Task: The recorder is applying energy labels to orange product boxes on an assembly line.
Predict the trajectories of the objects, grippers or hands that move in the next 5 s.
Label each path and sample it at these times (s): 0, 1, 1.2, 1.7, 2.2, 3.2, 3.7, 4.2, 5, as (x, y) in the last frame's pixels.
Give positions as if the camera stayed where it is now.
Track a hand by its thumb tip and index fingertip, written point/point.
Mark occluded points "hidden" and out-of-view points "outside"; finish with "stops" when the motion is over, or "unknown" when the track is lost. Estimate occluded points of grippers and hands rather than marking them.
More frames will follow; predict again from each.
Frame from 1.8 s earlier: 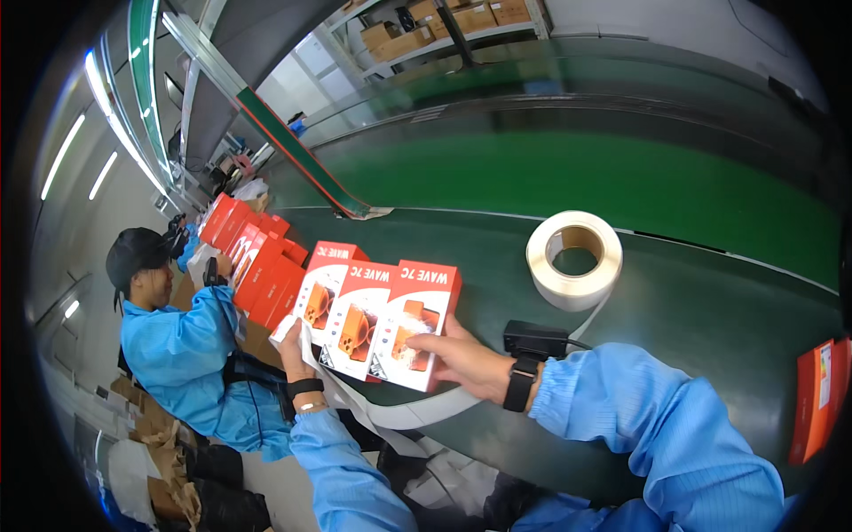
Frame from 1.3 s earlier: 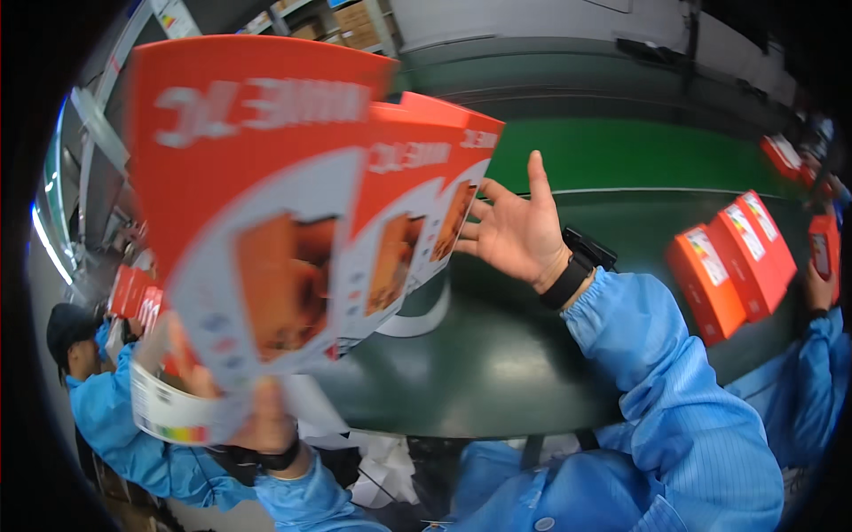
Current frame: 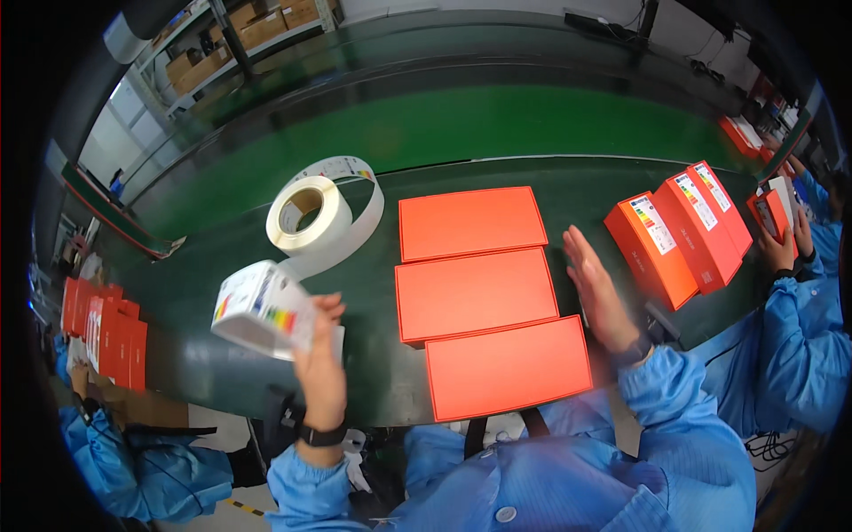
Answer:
label strip on a roll: (264, 313) (333, 326) (332, 355) (300, 382) (261, 340) (365, 309) (368, 309) (370, 308) (355, 298)
energy label: hidden hidden hidden (380, 431) (381, 290) (451, 235) (448, 236) (449, 236) (446, 222)
left hand: (317, 314)/(325, 298) (397, 351)/(401, 314) (404, 400)/(399, 361) (319, 404)/(353, 361) (235, 330)/(267, 303) (409, 315)/(420, 293) (406, 316)/(419, 293) (411, 315)/(422, 296) (389, 316)/(391, 290)
right hand: (586, 263)/(571, 231) (475, 318)/(447, 262) (403, 382)/(359, 332) (403, 394)/(357, 385) (450, 250)/(406, 216) (433, 213)/(398, 176) (430, 214)/(395, 175) (432, 213)/(395, 179) (392, 289)/(360, 244)

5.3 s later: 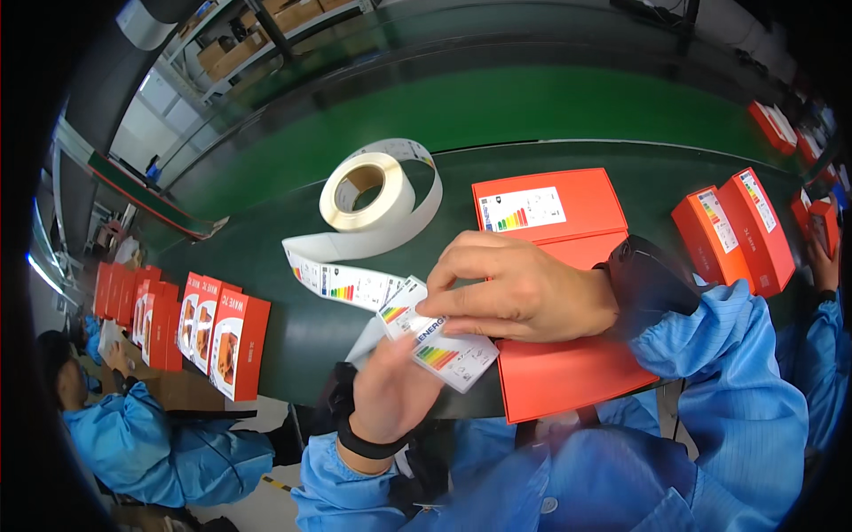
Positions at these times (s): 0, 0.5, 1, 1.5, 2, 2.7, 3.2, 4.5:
label strip on a roll: (410, 319) (389, 296) (351, 310) (411, 347) (412, 347) (415, 358) (427, 324) (124, 288)
energy label: (453, 356) (462, 356) (554, 290) (540, 296) (538, 296) (521, 297) (535, 286) (535, 286)
left hand: (427, 332)/(449, 293) (388, 286)/(426, 265) (404, 330)/(433, 335) (473, 359)/(476, 355) (474, 358)/(477, 353) (477, 352)/(476, 353) (458, 345)/(466, 327) (74, 293)/(102, 246)
right hand: (455, 335)/(432, 311) (476, 346)/(461, 337) (537, 271)/(481, 226) (526, 274)/(467, 234) (525, 274)/(466, 239) (541, 262)/(497, 226) (550, 308)/(532, 234) (597, 341)/(549, 311)

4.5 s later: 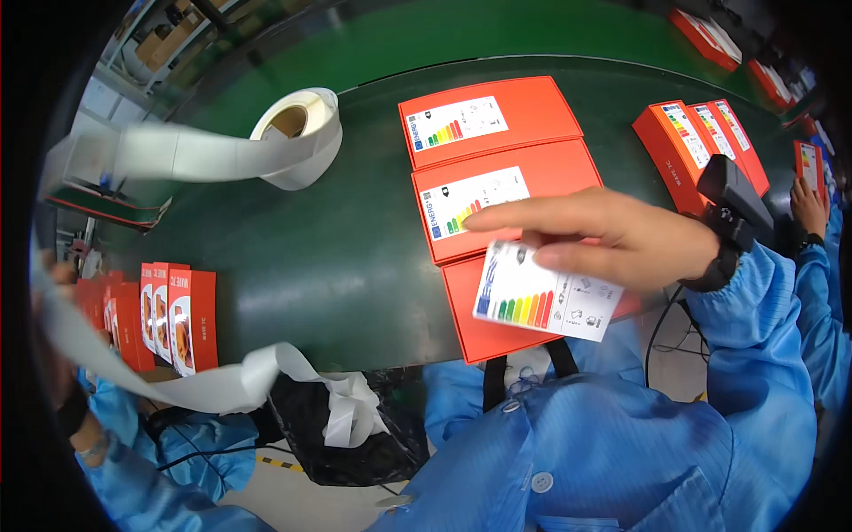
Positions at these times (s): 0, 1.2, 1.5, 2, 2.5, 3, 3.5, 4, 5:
bunch of three orange boxes: (176, 317) (176, 317) (176, 317) (176, 317) (176, 317) (176, 317) (176, 317) (176, 317) (179, 293)
label strip on a roll: (73, 286) (345, 330) (363, 336) (367, 337) (366, 335) (308, 316) (237, 398) (266, 356) (273, 354)
energy label: (546, 293) (507, 312) (505, 311) (492, 314) (524, 277) (502, 301) hidden hidden hidden
right hand: (547, 257)/(477, 220) (497, 285)/(420, 238) (498, 280)/(408, 235) (501, 294)/(434, 254) (507, 339)/(456, 286) (584, 305)/(561, 198) (240, 376)/(205, 372) (270, 316)/(260, 309) (173, 269)/(215, 292)

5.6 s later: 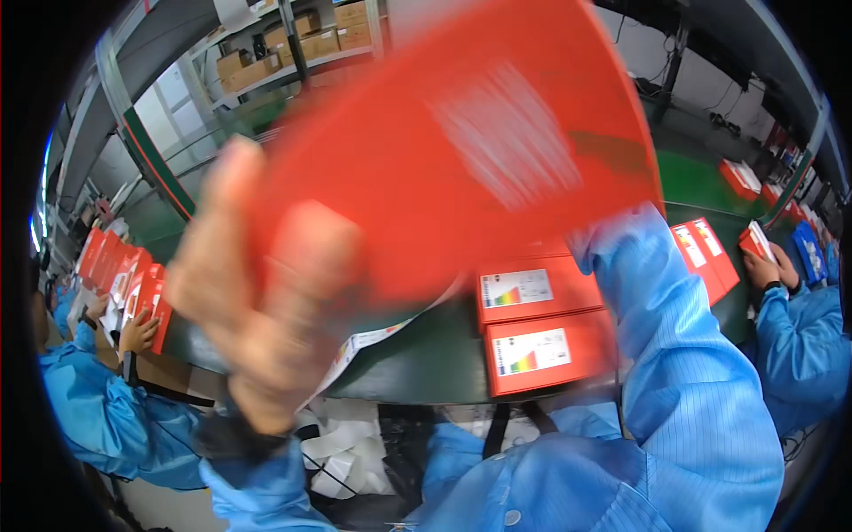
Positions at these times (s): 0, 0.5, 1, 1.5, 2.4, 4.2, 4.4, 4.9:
bunch of three orange boxes: (446, 166) (558, 258) (546, 276) (554, 275) (541, 277) stops
label strip on a roll: (359, 346) (359, 346) (359, 346) (359, 346) (359, 346) (397, 287) (336, 289) (415, 207)
energy label: hidden hidden hidden hidden hidden (470, 387) (578, 137) (511, 210)
left hand: (335, 266)/(298, 186) (578, 379)/(616, 359) (573, 404)/(601, 367) (524, 283)/(471, 244) (246, 419)/(240, 399) (365, 307)/(377, 282) (309, 249)/(330, 253) (431, 255)/(444, 250)
right hand: (534, 81)/(452, 94) (594, 143)/(558, 148) (559, 168)/(540, 177) (629, 232)/(596, 221) (692, 211)/(674, 186) (461, 362)/(446, 345) (582, 114)/(554, 89) (504, 198)/(470, 163)

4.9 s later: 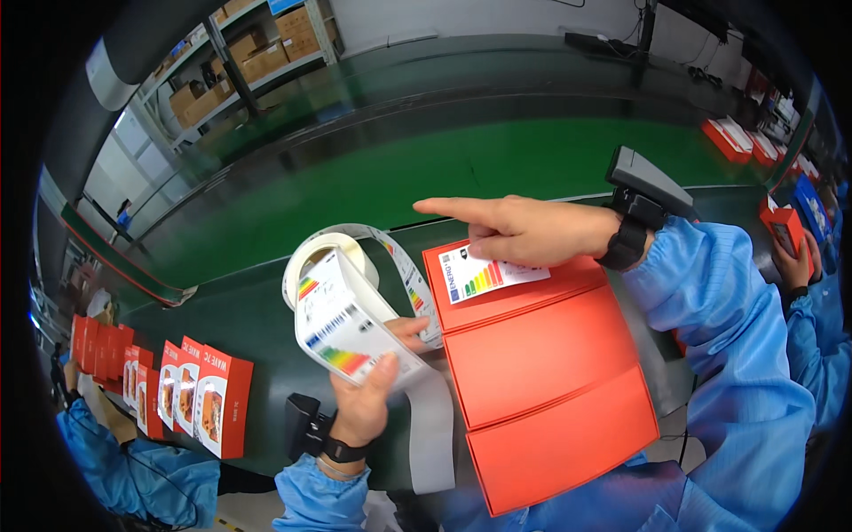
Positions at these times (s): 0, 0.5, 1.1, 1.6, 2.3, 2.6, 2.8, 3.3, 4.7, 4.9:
label strip on a roll: (343, 326) (338, 343) (334, 349) (332, 356) (347, 332) (357, 393) (354, 378) (174, 415) (390, 420) (390, 419)
energy label: (490, 273) (474, 278) (472, 280) (464, 286) (483, 274) stops
energy label: hidden hidden hidden hidden hidden hidden (400, 464) (450, 493) (512, 371) (512, 371)
left hand: (389, 355)/(409, 334) (423, 364)/(444, 352) (427, 366)/(444, 350) (426, 370)/(441, 353) (400, 367)/(410, 332) (394, 444)/(379, 375) (323, 410)/(377, 365) (123, 386)/(146, 351) (438, 445)/(455, 411) (440, 445)/(455, 408)
right hand: (479, 248)/(428, 202) (471, 257)/(422, 207) (468, 261)/(420, 211) (470, 271)/(415, 226) (432, 310)/(393, 265) (403, 418)/(363, 398) (406, 417)/(367, 412) (598, 405)/(511, 247) (492, 342)/(427, 306) (495, 342)/(432, 308)

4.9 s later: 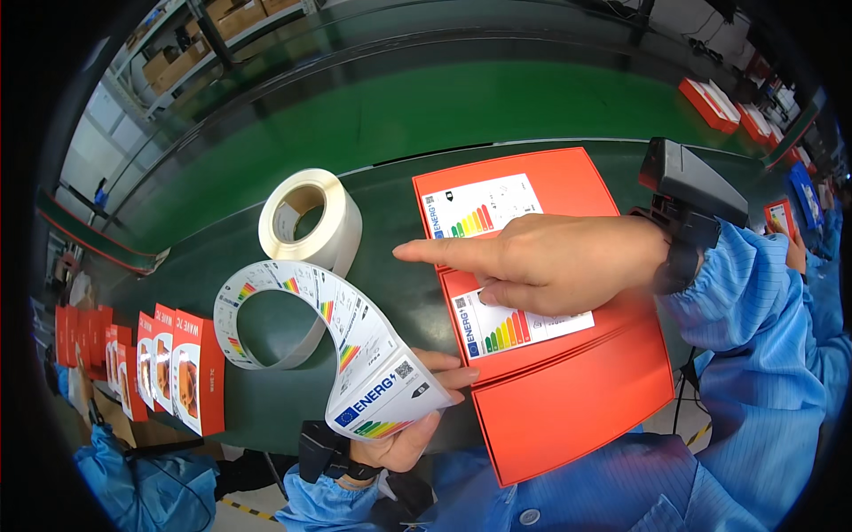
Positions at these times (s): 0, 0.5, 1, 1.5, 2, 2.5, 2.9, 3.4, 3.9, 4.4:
label strip on a roll: (377, 379) (377, 379) (378, 370) (353, 396) (342, 390) (322, 367) (392, 443) (402, 452) (400, 450) (413, 440)
energy label: hidden hidden hidden hidden (407, 458) (599, 416) (540, 430) (538, 431) (537, 427) (524, 432)
left hand: (436, 410)/(453, 366) (440, 410)/(455, 400) (435, 407)/(448, 380) (416, 419)/(405, 368) (329, 384)/(377, 342) (345, 406)/(371, 371) (460, 486)/(481, 476) (469, 480)/(473, 478) (475, 484)/(474, 481) (478, 475)/(484, 474)
right hand: (499, 287)/(424, 247) (498, 297)/(422, 253) (543, 244)/(515, 206) (408, 405)/(375, 377) (417, 405)/(380, 400) (608, 376)/(558, 320) (537, 395)/(447, 368) (534, 397)/(446, 363) (529, 400)/(443, 360) (526, 408)/(448, 370)

